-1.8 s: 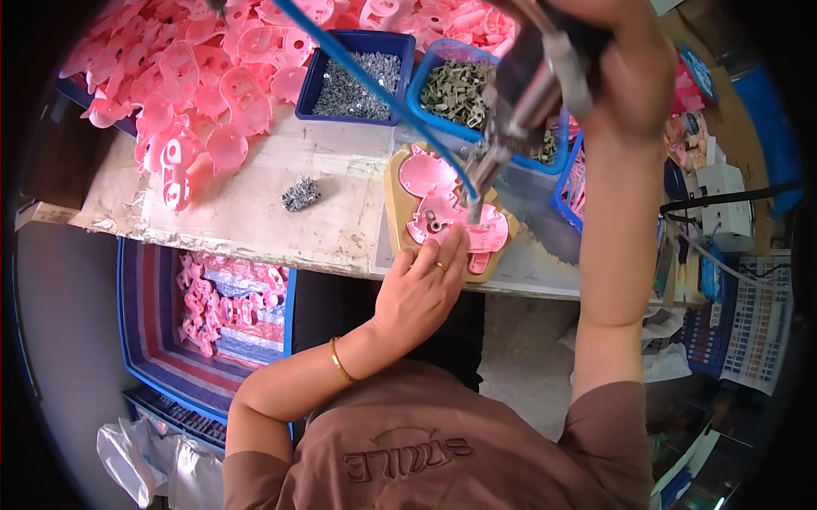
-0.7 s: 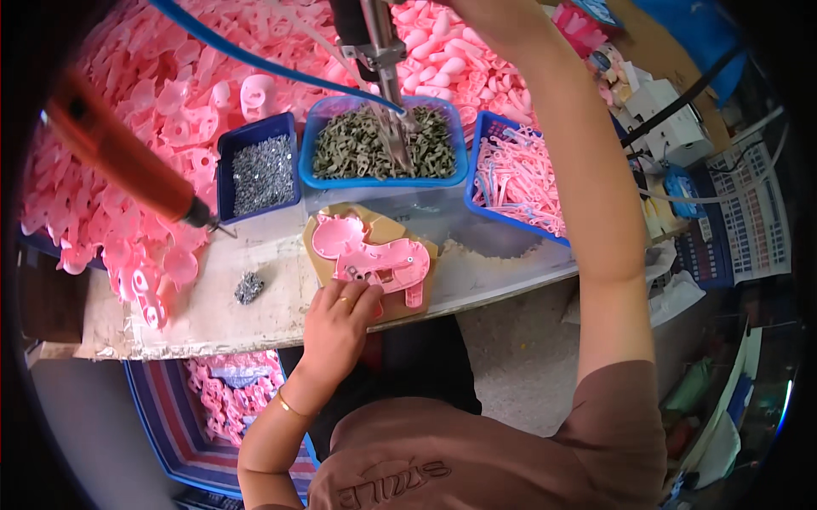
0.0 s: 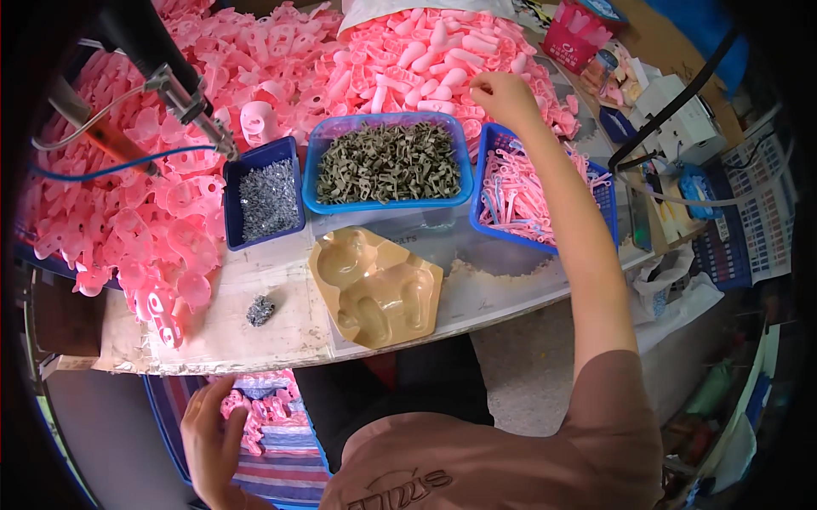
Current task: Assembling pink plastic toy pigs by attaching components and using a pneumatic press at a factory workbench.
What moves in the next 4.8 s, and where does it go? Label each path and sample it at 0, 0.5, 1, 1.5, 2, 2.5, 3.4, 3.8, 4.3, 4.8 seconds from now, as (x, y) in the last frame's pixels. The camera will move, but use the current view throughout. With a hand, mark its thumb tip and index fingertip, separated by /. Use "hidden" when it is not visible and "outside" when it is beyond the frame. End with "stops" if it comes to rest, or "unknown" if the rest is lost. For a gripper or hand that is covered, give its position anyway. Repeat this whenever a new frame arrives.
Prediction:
pink toy body shell: (183, 283) (183, 283) (183, 283) (183, 283) (185, 293) (244, 338) (364, 284) (373, 286) stops
small pink toy leg: (475, 87) (406, 308) (409, 303) (414, 318) stops
small pink toy leg: hidden hidden hidden (376, 303) (379, 319) hidden hidden hidden hidden hidden
left hand: (247, 410)/(232, 381) (401, 320)/(401, 302) (412, 334)/(418, 311) (407, 354)/(407, 331) (209, 300)/(204, 295) (206, 357)/(204, 363) (380, 322)/(359, 274) (382, 321)/(367, 281) stops
right hand: (464, 101)/(467, 93) (480, 139)/(473, 134) (496, 92)/(496, 76) (372, 295)/(371, 278) (359, 316)/(354, 302) (327, 339)/(295, 331) (408, 320)/(393, 309) (431, 296)/(421, 262) (429, 300)/(420, 262) (427, 298)/(418, 269)

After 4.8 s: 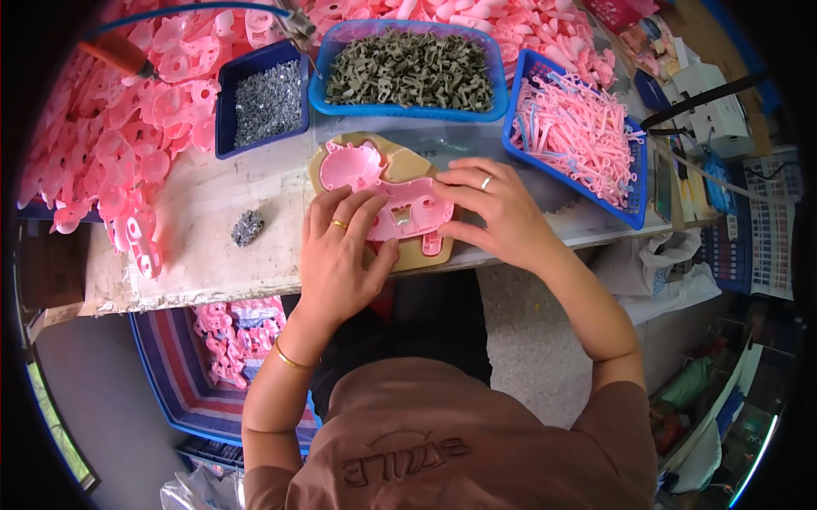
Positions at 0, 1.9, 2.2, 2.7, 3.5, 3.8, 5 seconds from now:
small gray plastic clip: hidden (402, 202) (397, 210) (398, 218) (400, 226) (394, 229) hidden
thin pink plastic rod: hidden (421, 204) (414, 206) (415, 213) (414, 217) (411, 227) hidden
left hand: (390, 243)/(381, 200) (388, 191)/(397, 191) (390, 197)/(396, 202) (392, 203)/(395, 209) (393, 216)/(397, 223) (396, 232)/(397, 231) (371, 218)/(364, 205)
right hand: (446, 223)/(440, 188) (428, 201)/(414, 191) (418, 203)/(420, 190) (416, 213)/(438, 205) (418, 217)/(450, 207) (411, 227)/(425, 212) (391, 208)/(387, 196)

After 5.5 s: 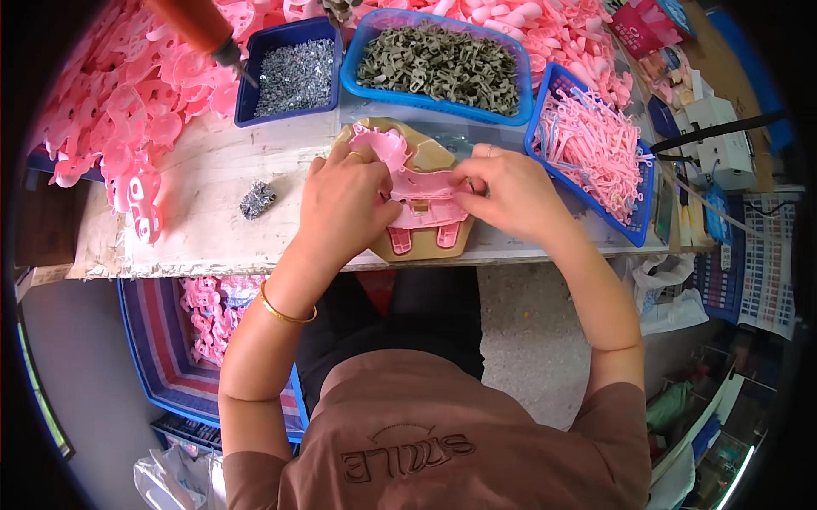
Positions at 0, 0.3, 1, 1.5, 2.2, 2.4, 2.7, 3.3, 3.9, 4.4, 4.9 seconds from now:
black pneumatic screwdriver with blue hose: (338, 8) (338, 8) (338, 8) (338, 8) (338, 8) (338, 8) (338, 8) hidden hidden outside (481, 31)
orange electric screwdriver: (194, 22) (194, 22) (180, 11) (274, 3) (419, 4) (439, 13) (514, 45) (511, 77) (396, 24) (108, 71) (108, 71)
left hand: (388, 206)/(378, 196) (387, 202)/(380, 194) (291, 142)/(287, 143) (317, 76)/(316, 67) (408, 185)/(392, 173) (420, 192)/(402, 180) (437, 227)/(429, 191) (446, 238)/(437, 201) (432, 241)/(429, 206) (418, 264)/(429, 241) (421, 253)/(428, 209)
right hand: (461, 195)/(462, 185) (452, 193)/(456, 188) (154, 14)/outside (218, 49)/outside (302, 76)/(320, 63) (333, 85)/(341, 64) (433, 105)/(417, 79) (441, 122)/(439, 109) (324, 104)/(346, 49) unknown

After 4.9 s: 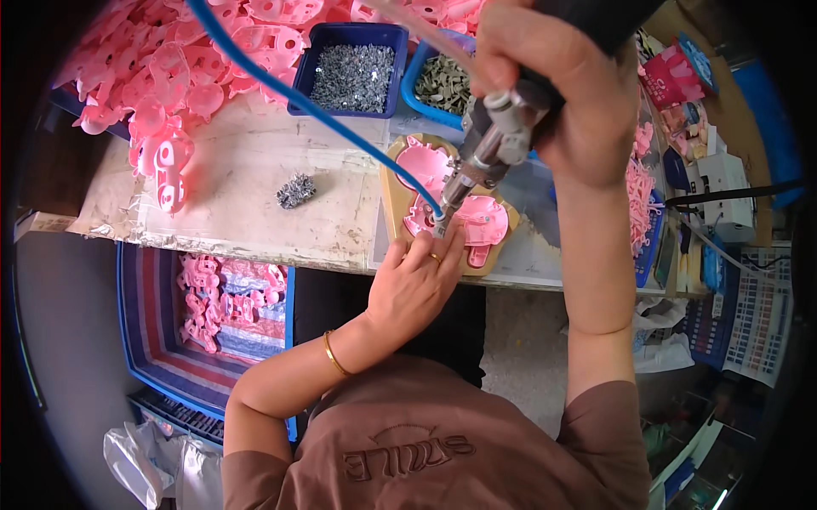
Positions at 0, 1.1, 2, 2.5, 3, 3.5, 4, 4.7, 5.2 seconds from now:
black pneumatic screwdriver with blue hose: (543, 76) (535, 42) outside stops
small pink toy leg: hidden hidden (593, 56) (527, 223) (490, 215) (434, 228) (434, 234) (436, 245) (436, 245)
small pink toy leg: hidden hidden hidden hidden hidden (560, 114) (505, 209) (478, 238) (478, 241)
left hand: (445, 269)/(461, 229) (436, 261)/(448, 227) (233, 326)/(226, 283) (496, 254)/(531, 225) (458, 262)/(480, 247) (420, 266)/(427, 250) (430, 274)/(433, 254) (301, 186)/(283, 157) (189, 194)/(162, 188)

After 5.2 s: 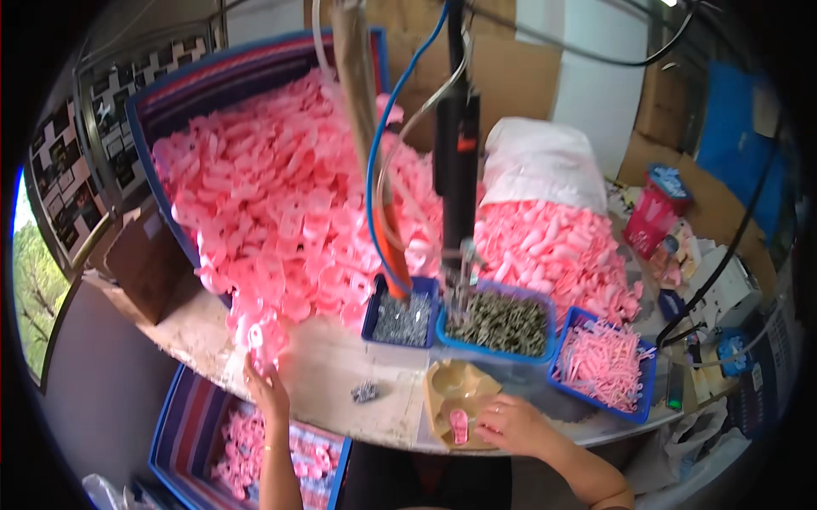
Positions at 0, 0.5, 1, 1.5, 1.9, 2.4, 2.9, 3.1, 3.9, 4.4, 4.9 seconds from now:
pink toy body shell: (262, 342) (257, 333) (261, 359) (410, 401) (455, 432) (465, 407) (463, 401) (466, 403) (463, 403) (465, 396) (465, 396)
small gray plastic clip: hidden hidden hidden hidden hidden hidden hidden hidden hidden (500, 334) (510, 375)
left hand: (269, 366)/(247, 352) (253, 352)/(241, 338) (266, 372)/(248, 355) (433, 437)/(415, 402) (479, 483)/(474, 444) (450, 459)/(460, 446) (457, 457)/(467, 441) (452, 458)/(465, 442) (449, 452)/(461, 441) (464, 447)/(477, 434) (500, 412)/(510, 385)
right hand: (477, 433)/(483, 428) (477, 422)/(481, 413) (470, 429)/(478, 422) (416, 444)/(416, 402) (462, 481)/(455, 441) (493, 433)/(481, 413) (484, 431)/(472, 404) (495, 432)/(486, 396) (492, 429)/(492, 393) (503, 331)/(512, 331) (516, 359)/(513, 367)

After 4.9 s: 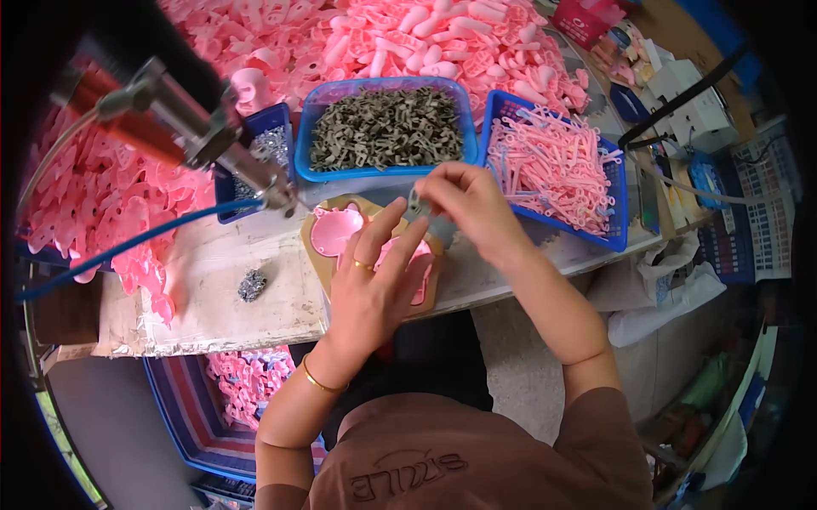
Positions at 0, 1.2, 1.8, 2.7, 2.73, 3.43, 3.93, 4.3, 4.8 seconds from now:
small gray plastic clip: (416, 204) (419, 238) (408, 256) (403, 265) (403, 265) (382, 274) (355, 273) (361, 271) hidden
thin pink plastic rod: hidden (461, 223) (434, 247) (429, 256) (429, 256) (406, 264) hidden hidden hidden
left hand: (418, 261)/(414, 222) (406, 232)/(413, 229) (400, 241)/(406, 246) (397, 254)/(396, 255) (397, 255)/(395, 256) (370, 254)/(380, 263) (345, 278)/(347, 262) (349, 279)/(354, 258) (354, 276)/(355, 260)
right hand: (418, 180)/(418, 192) (498, 216)/(491, 207) (461, 248)/(460, 237) (454, 259)/(458, 253) (454, 259)/(458, 254) (394, 276)/(389, 258) (376, 281)/(371, 269) (384, 277)/(378, 268) (390, 271)/(380, 267)

